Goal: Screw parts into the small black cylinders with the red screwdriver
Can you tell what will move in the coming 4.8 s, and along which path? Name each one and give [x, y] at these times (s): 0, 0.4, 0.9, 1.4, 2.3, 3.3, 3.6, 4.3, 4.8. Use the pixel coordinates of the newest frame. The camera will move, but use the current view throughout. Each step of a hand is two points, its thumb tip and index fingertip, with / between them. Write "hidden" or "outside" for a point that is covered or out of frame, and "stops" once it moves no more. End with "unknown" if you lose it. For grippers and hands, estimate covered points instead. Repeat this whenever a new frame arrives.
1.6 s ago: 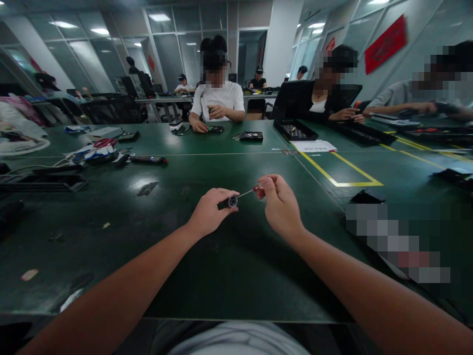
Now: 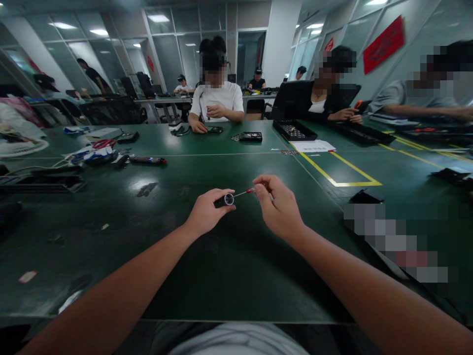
right hand: [256, 185]/[251, 184] [258, 188]/[251, 184] [257, 183]/[253, 182] [264, 175]/[260, 182] [257, 186]/[249, 186] [255, 187]/[251, 183] [257, 185]/[250, 188] [267, 174]/[261, 181] [266, 176]/[258, 182]

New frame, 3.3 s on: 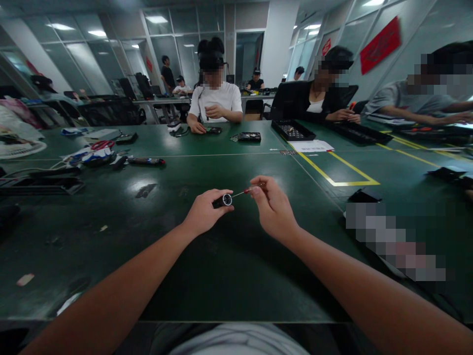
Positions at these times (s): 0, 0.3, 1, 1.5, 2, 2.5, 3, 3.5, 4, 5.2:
red screwdriver: [248, 190] [249, 194] [256, 187] [254, 188] [253, 189] [252, 192] [251, 192] [259, 192] [255, 188] [248, 194]
right hand: [254, 188]/[249, 183] [256, 185]/[249, 188] [265, 174]/[260, 182] [265, 176]/[257, 182] [263, 178]/[256, 184] [260, 183]/[250, 188] [256, 182]/[251, 189] [265, 175]/[260, 186] [263, 176]/[257, 183] [256, 181]/[250, 184]

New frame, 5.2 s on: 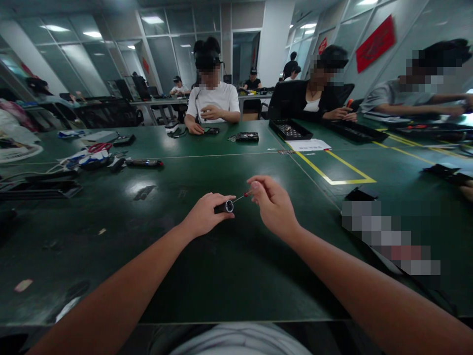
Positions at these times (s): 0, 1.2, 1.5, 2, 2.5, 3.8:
red screwdriver: [247, 194] [252, 188] [253, 188] [249, 193] [254, 187] [258, 185]
left hand: [234, 216]/[237, 197] [231, 214]/[236, 196] [231, 216]/[237, 196] [232, 216]/[237, 198] [230, 210]/[230, 196] [236, 214]/[238, 209]
right hand: [254, 182]/[248, 185] [261, 177]/[255, 182] [261, 177]/[255, 183] [256, 182]/[253, 187] [263, 178]/[259, 182] [266, 175]/[260, 180]

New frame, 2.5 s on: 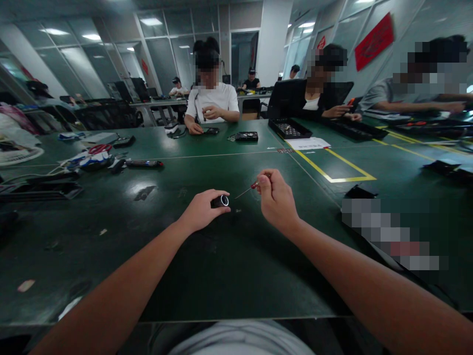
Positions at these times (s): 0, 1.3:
small black cylinder with silver rim: [221, 201] [229, 206]
left hand: [229, 209]/[230, 195] [235, 213]/[237, 208]

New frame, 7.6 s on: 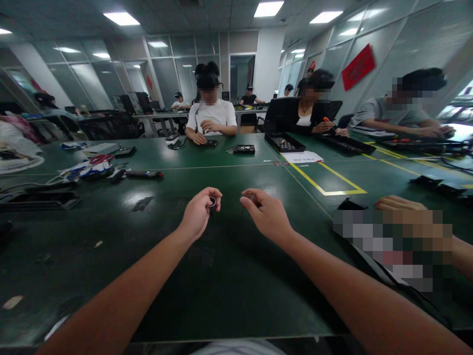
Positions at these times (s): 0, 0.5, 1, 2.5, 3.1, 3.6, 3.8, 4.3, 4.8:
small black cylinder with silver rim: [212, 203] [223, 211] [223, 211] [221, 212] [221, 213] [219, 212] [213, 206] stops
red screwdriver: [251, 197] [250, 198] [245, 200] [242, 207] [240, 207] [239, 208] stops
left hand: [214, 202]/[221, 197] [231, 218]/[232, 207] [231, 219]/[233, 204] [227, 218]/[230, 204] [226, 221]/[229, 207] [224, 218]/[228, 206] [220, 212]/[222, 199] [218, 211]/[220, 198] [221, 214]/[223, 201]
right hand: [243, 198]/[242, 196] [260, 191]/[256, 188] [250, 195]/[249, 192] [245, 199]/[239, 195] [242, 205]/[239, 190] [241, 208]/[236, 197] [239, 203]/[236, 205] [239, 205]/[234, 208] [239, 205]/[238, 208]

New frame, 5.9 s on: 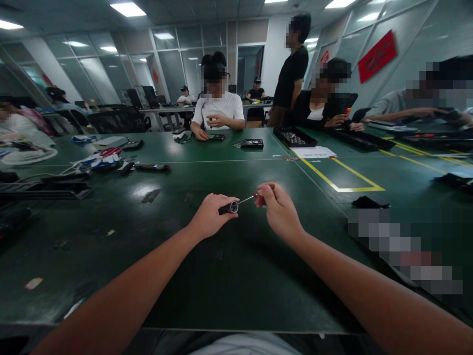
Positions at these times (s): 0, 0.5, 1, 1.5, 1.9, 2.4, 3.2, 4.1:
red screwdriver: [256, 195] [258, 194] [255, 198] [252, 196] [265, 192] [258, 194] [254, 197] [253, 195]
right hand: [262, 184]/[257, 190] [264, 183]/[260, 190] [262, 186]/[255, 192] [260, 190]/[255, 188] [274, 178]/[268, 187] [266, 183]/[260, 189] [262, 188]/[254, 192] [259, 188]/[254, 190]

